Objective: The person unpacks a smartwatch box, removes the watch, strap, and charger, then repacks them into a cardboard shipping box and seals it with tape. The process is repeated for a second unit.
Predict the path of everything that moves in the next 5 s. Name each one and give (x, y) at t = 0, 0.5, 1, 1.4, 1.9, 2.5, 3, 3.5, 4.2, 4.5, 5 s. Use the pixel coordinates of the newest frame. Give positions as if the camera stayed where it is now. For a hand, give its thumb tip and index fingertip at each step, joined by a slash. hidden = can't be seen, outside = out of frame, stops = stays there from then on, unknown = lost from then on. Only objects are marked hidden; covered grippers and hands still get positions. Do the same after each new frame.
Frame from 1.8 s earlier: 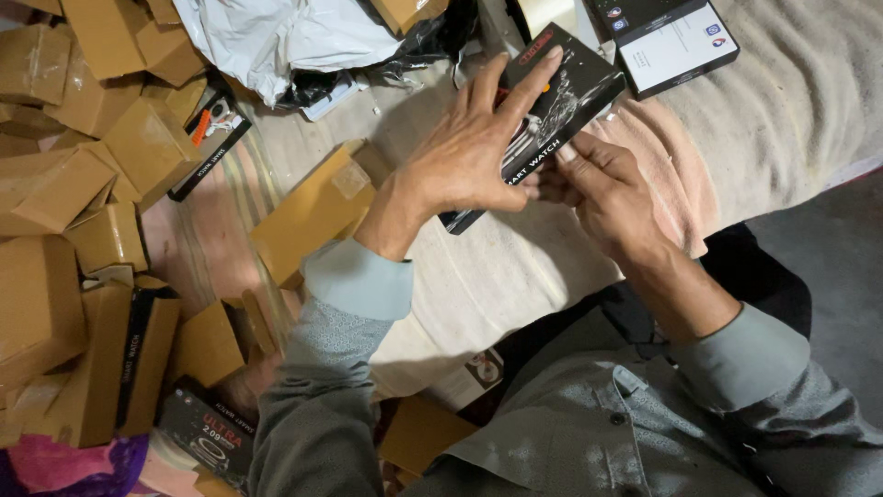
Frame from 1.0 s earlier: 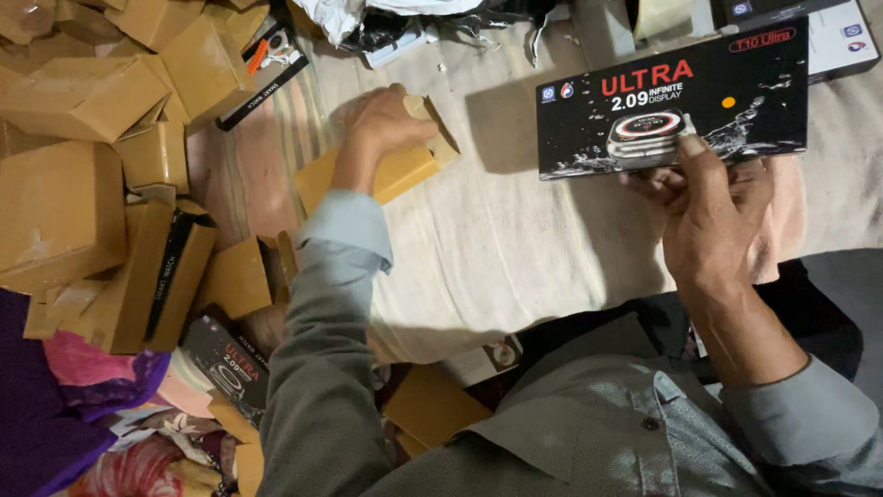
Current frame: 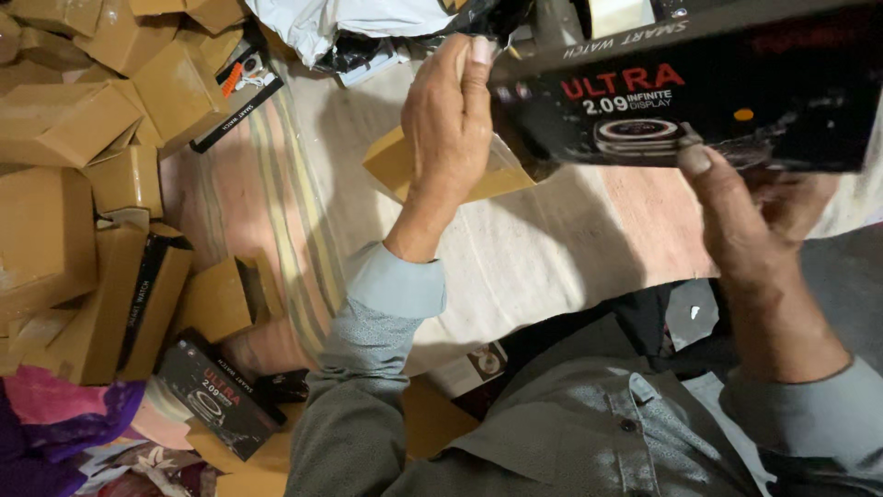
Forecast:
black smartwatch box: (683, 94) (691, 87) (561, 118) (486, 80) (503, 56) (510, 52) (523, 37) (520, 37) hidden hidden hidden
flat brown cardboard shipping box: (453, 149) (459, 155) (467, 146) (466, 107) (494, 86) (500, 90) (506, 91) (510, 84) (505, 90) (513, 87) (515, 90)
left hand: (474, 50)/(475, 55) (503, 62)/(498, 57) (491, 43)/(494, 56) outside/(455, 15) (437, 25)/(439, 19) (472, 27)/(468, 19) (473, 6)/(472, 12) (479, 17)/(469, 2) (471, 37)/(467, 9) (500, 43)/(471, 3) (497, 47)/(475, 0)
right hand: (687, 150)/(700, 130) (712, 149)/(732, 115) (585, 171)/(642, 115) (484, 158)/(501, 86) (525, 93)/(536, 21) (560, 52)/(547, 19) (583, 35)/(562, 26) (554, 18)/outside (537, 57)/(528, 29) (554, 39)/(547, 9) (568, 42)/(561, 5)

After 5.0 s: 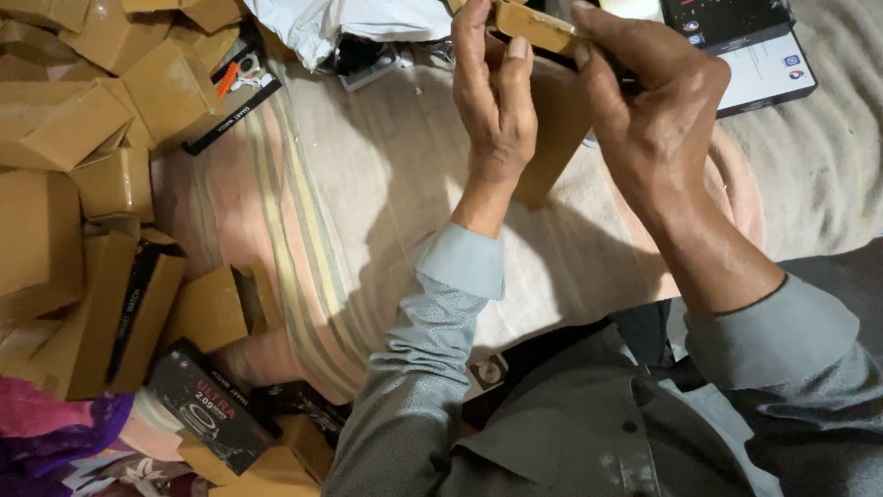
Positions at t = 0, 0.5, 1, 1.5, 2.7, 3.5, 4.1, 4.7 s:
flat brown cardboard shipping box: (546, 110) (547, 110) (553, 110) (527, 126) (503, 174) (500, 170) (502, 164) (489, 156)
strip of clear tape: hidden hidden hidden hidden (636, 54) (642, 78) (641, 96) (661, 125)
left hand: (514, 52)/(493, 1) (524, 33)/(522, 12) (533, 35)/outside (492, 87)/(467, 62) (586, 171)/(580, 58) (583, 163)/(586, 61) (585, 160)/(590, 60) (545, 103)/(508, 52)
right hand: (596, 55)/(592, 16) (598, 63)/(591, 9) (579, 72)/(574, 35) (539, 155)/(554, 103) (646, 47)/(652, 68) (661, 91)/(663, 113) (645, 124)/(648, 137) (658, 169)/(648, 172)

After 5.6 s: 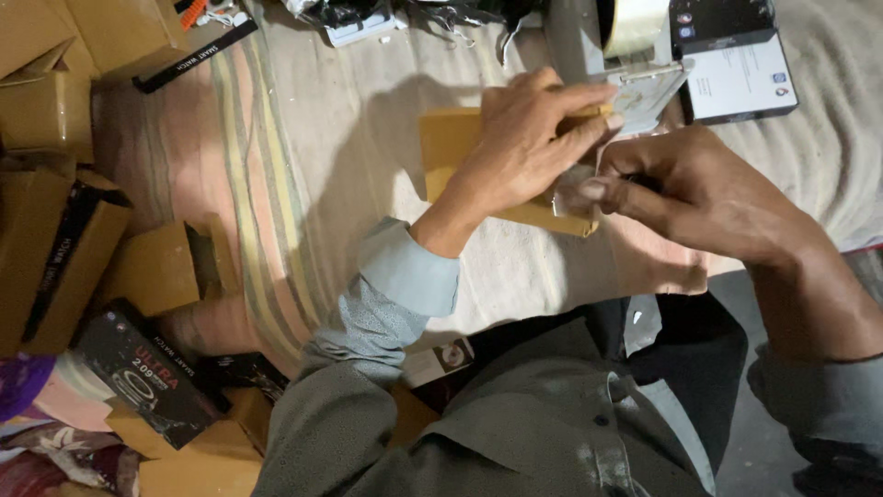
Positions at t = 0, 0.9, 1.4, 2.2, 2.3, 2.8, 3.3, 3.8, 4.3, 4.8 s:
flat brown cardboard shipping box: (510, 163) (519, 170) (505, 149) (486, 143) (484, 142) (491, 141) (479, 122) (438, 154) (432, 150) (453, 129)
strip of clear tape: (579, 186) (590, 182) (557, 142) (526, 132) (529, 133) (515, 109) (500, 84) hidden hidden hidden
left hand: (608, 134)/(606, 99) (610, 146)/(614, 111) (560, 76)/(562, 49) (525, 70)/(534, 42) (530, 68)/(538, 36) (530, 75)/(546, 44) (480, 43)/(460, 61) (474, 152)/(444, 55) (372, 129)/(359, 130) (424, 86)/(399, 96)
right hand: (604, 197)/(615, 205) (584, 213)/(601, 188) (661, 192)/(676, 157) (513, 198)/(548, 97) (524, 176)/(556, 87) (526, 116)/(570, 110) (466, 121)/(546, 57) (435, 195)/(474, 91) (428, 135)/(476, 84) (449, 96)/(493, 68)

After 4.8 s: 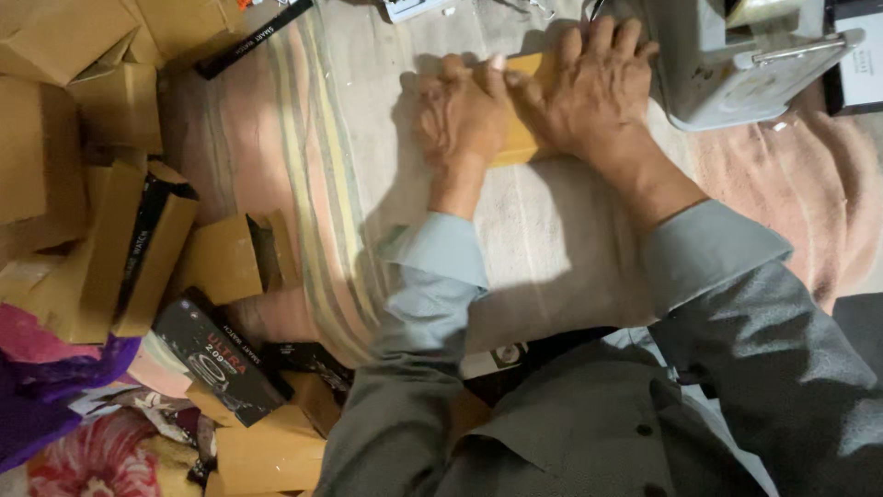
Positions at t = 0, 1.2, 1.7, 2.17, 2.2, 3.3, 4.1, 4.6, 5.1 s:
flat brown cardboard shipping box: (521, 110) (526, 96) (519, 103) (524, 111) (526, 110) (537, 110) (538, 87) (533, 91) (537, 100)
left hand: (490, 61)/(460, 71) (490, 157)/(499, 96) (492, 66)/(479, 68) (493, 75)/(474, 76) (498, 82)/(475, 72) (521, 122)/(485, 57) (522, 67)/(494, 41) (502, 71)/(485, 39) (439, 112)/(450, 97)
right hand: (520, 73)/(575, 35) (562, 149)/(539, 51) (521, 72)/(544, 54) (548, 102)/(595, 37) (540, 109)/(597, 37) (536, 134)/(584, 49) (555, 74)/(598, 26) (570, 61)/(596, 31) (604, 116)/(630, 59)

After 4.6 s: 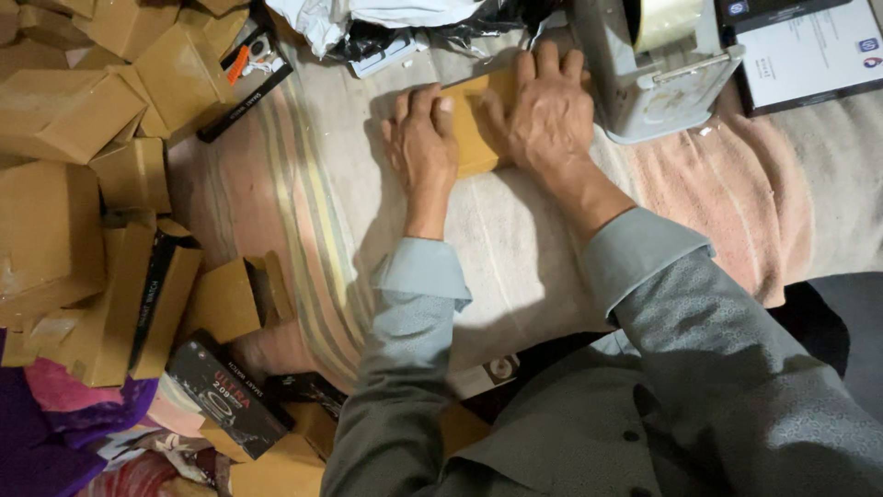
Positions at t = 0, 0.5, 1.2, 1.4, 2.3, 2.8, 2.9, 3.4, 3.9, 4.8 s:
flat brown cardboard shipping box: (483, 121) (467, 128) (487, 119) (487, 131) (489, 127) (486, 126) (491, 140) (494, 127) (495, 160) (489, 166)
left hand: (454, 109)/(436, 86) (393, 147)/(405, 134) (442, 114)/(432, 87) (477, 112)/(445, 91) (484, 157)/(456, 85) (469, 104)/(445, 104) (468, 112)/(447, 107) (448, 118)/(402, 118) (429, 153)/(411, 130) (406, 159)/(407, 133)
right hand: (508, 93)/(526, 67) (518, 132)/(529, 86) (521, 93)/(542, 41) (506, 87)/(537, 55) (498, 149)/(496, 75) (508, 100)/(525, 73) (507, 109)/(523, 82) (525, 106)/(566, 50) (547, 110)/(579, 66) (550, 123)/(576, 82)

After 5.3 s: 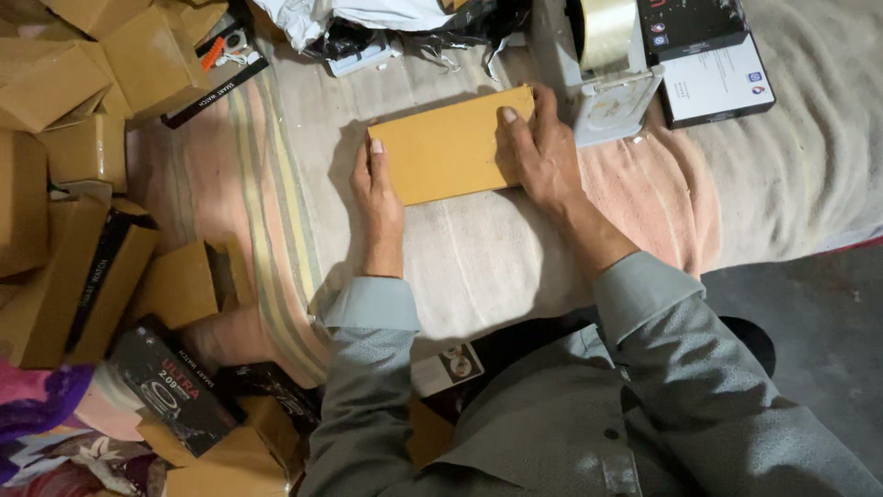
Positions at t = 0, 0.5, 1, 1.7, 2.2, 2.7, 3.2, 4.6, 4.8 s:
flat brown cardboard shipping box: (453, 146) (446, 147) (739, 17) outside outside outside outside hidden hidden
black smartwatch box with white back: (693, 22) (693, 22) (693, 22) (693, 22) outside outside (447, 154) (454, 125) (477, 120)
left hand: (375, 144)/(382, 127) (360, 148)/(374, 131) (379, 142)/(393, 137) (392, 138)/(405, 138) (397, 135)/(406, 135) (411, 137)/(416, 137) (422, 141)/(432, 151) (460, 122)/(454, 144) (464, 119)/(455, 140)
right hand: (510, 116)/(530, 89) (492, 142)/(494, 120) (804, 42)/(793, 39) (704, 35)/(766, 16) (652, 43)/(724, 1) (774, 52)/(759, 41) (489, 174)/(500, 165) (479, 168)/(487, 165) (512, 144)/(517, 156)

